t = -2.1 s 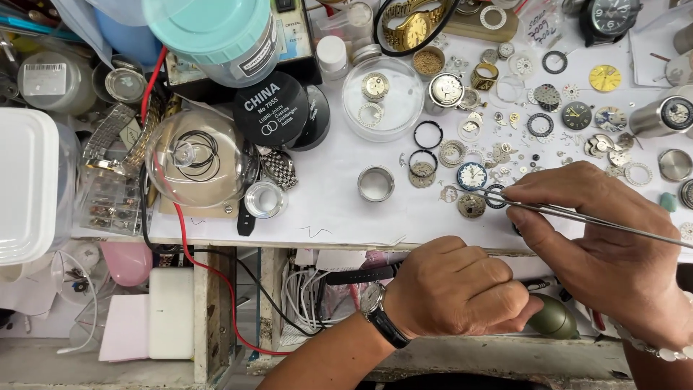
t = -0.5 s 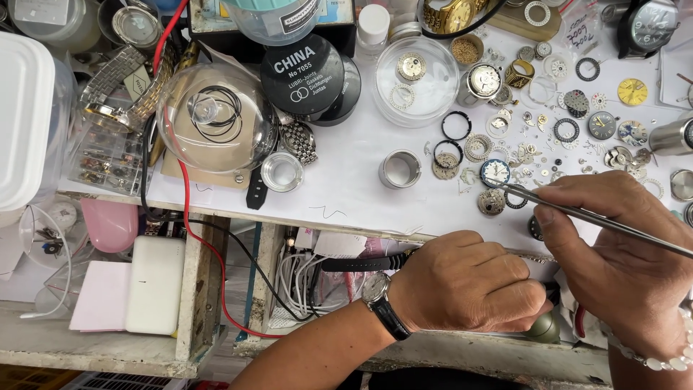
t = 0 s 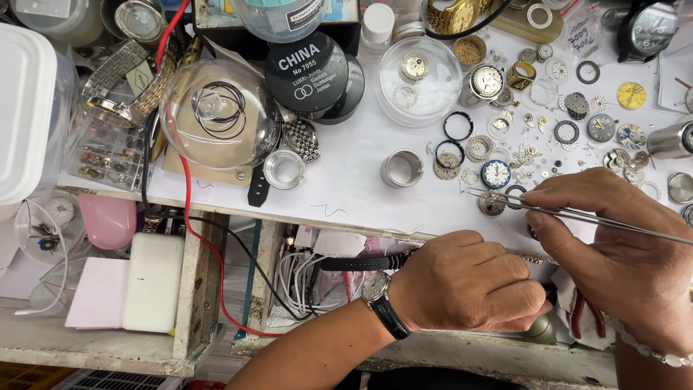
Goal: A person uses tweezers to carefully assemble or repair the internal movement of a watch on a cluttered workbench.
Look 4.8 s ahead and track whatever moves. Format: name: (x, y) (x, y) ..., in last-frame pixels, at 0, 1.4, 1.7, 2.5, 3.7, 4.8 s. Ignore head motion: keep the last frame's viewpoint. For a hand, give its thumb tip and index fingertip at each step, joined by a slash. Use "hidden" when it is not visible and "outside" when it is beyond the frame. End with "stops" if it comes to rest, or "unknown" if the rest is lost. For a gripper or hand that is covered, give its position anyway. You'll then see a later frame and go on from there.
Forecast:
metal tweezers: (593, 219) (602, 289) outside (593, 323) (601, 306) (588, 306)
tiny silver watch hand: hidden (452, 277) (451, 299) (487, 320) hidden hidden
left hand: (540, 285)/(518, 293) (336, 228)/(495, 162) (321, 325)/(419, 164) (358, 281)/(532, 183) (559, 245)/(568, 196) (522, 227)/(584, 186)
right hand: (531, 211)/(532, 198) (564, 291)/(560, 266) (506, 388)/(528, 363) (562, 325)/(550, 301) (577, 291)/(582, 284) (564, 289)/(567, 283)

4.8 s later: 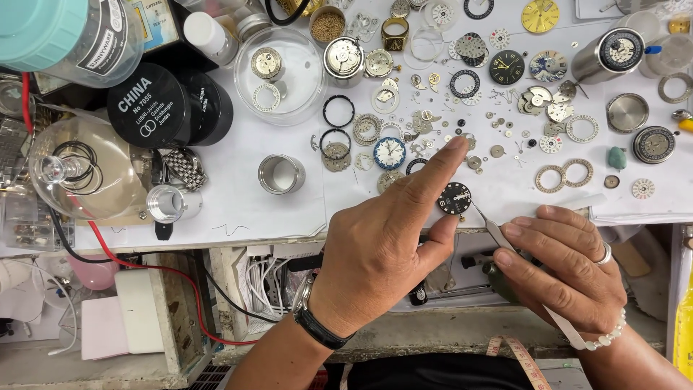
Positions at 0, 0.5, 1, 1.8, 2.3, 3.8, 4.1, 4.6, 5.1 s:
metal tweezers: (527, 276) (528, 278) (546, 278) (516, 287) (511, 282) (517, 299) (516, 297) (528, 286) (520, 285)
left hand: (439, 204)/(456, 157) (443, 205)/(458, 160) (447, 207)/(458, 159) (464, 209)/(455, 166) (458, 207)/(459, 167) (449, 213)/(472, 213) (453, 214)/(472, 213) (478, 221)/(444, 189) (457, 214)/(458, 179)
right hand: (504, 261)/(500, 255) (506, 264)/(501, 257) (521, 264)/(531, 254) (491, 254)/(496, 252) (483, 253)/(488, 249) (478, 255)/(484, 248) (479, 254)/(483, 248) (497, 253)/(505, 247) (485, 251)/(489, 246)

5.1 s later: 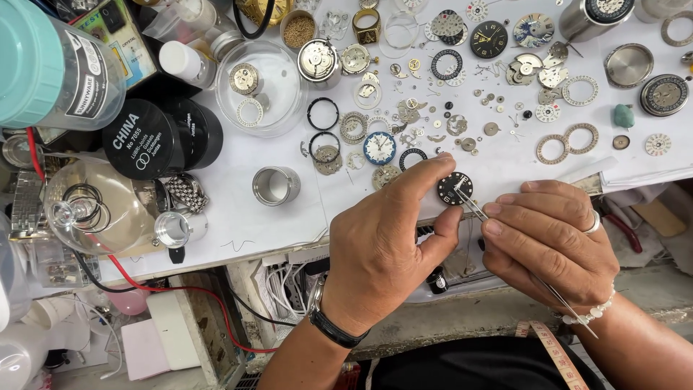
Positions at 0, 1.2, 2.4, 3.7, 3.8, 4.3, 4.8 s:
metal tweezers: (527, 264) (541, 274) (548, 274) (532, 268) (531, 268) (527, 265) (523, 264)
left hand: (452, 199)/(444, 165) (459, 199)/(436, 174) (457, 200)/(435, 173) (461, 196)/(433, 152) (462, 195)/(434, 152) (461, 195)/(435, 151) (460, 196)/(438, 158)
right hand: (488, 233)/(490, 228) (494, 240)/(502, 236) (511, 236)/(517, 235) (493, 230)/(493, 231) (493, 230)/(492, 232) (488, 233)/(491, 231) (484, 234)/(491, 230)

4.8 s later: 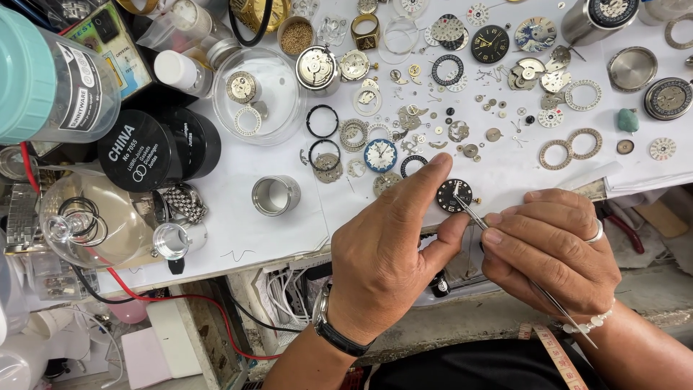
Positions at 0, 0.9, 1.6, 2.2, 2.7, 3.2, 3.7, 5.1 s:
metal tweezers: (526, 272) (525, 271) (523, 271) (540, 276) (555, 281) (554, 294) (558, 293) (574, 283)
left hand: (462, 204)/(440, 167) (454, 206)/(467, 202) (457, 206)/(465, 202) (464, 212)/(442, 188) (460, 208)/(443, 177) (465, 212)/(434, 196) stops
right hand: (486, 240)/(493, 237) (486, 237)/(490, 238) (485, 239)/(490, 238) (502, 242)/(514, 237) (510, 253)/(520, 240) (500, 266)/(515, 252) (497, 264)/(511, 248) (528, 258)/(540, 241)

